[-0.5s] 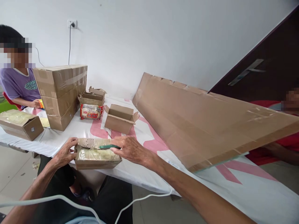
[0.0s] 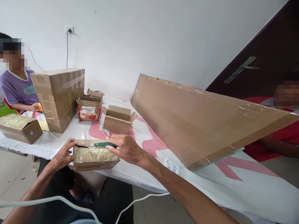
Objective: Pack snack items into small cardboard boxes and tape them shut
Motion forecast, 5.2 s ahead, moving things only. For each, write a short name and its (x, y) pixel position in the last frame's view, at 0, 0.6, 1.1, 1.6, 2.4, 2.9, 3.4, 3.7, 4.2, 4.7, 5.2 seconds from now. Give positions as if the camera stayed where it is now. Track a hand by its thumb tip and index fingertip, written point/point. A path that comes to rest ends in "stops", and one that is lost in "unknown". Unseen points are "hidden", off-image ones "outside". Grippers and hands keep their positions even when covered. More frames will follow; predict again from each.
green utility knife: (103, 144) (101, 148) (115, 149) (109, 148) (113, 150) (132, 157) (143, 168) (143, 168) hidden hidden hidden
left hand: (76, 156)/(82, 148) (76, 158)/(82, 148) (77, 158)/(83, 149) (78, 159)/(83, 148) (78, 159)/(83, 146) (82, 157)/(84, 137) (83, 153)/(84, 136) (83, 151)/(84, 139) (85, 159)/(86, 155) (89, 154)/(90, 155) (91, 155)/(91, 158)
right hand: (108, 145)/(107, 148) (110, 148)/(111, 152) (121, 149)/(123, 153) (115, 148)/(115, 151) (120, 149)/(121, 153) (139, 162)/(134, 156) (108, 162)/(108, 149) (98, 154)/(98, 157) (97, 150)/(101, 156) (97, 154)/(96, 155) (96, 156)/(93, 151)

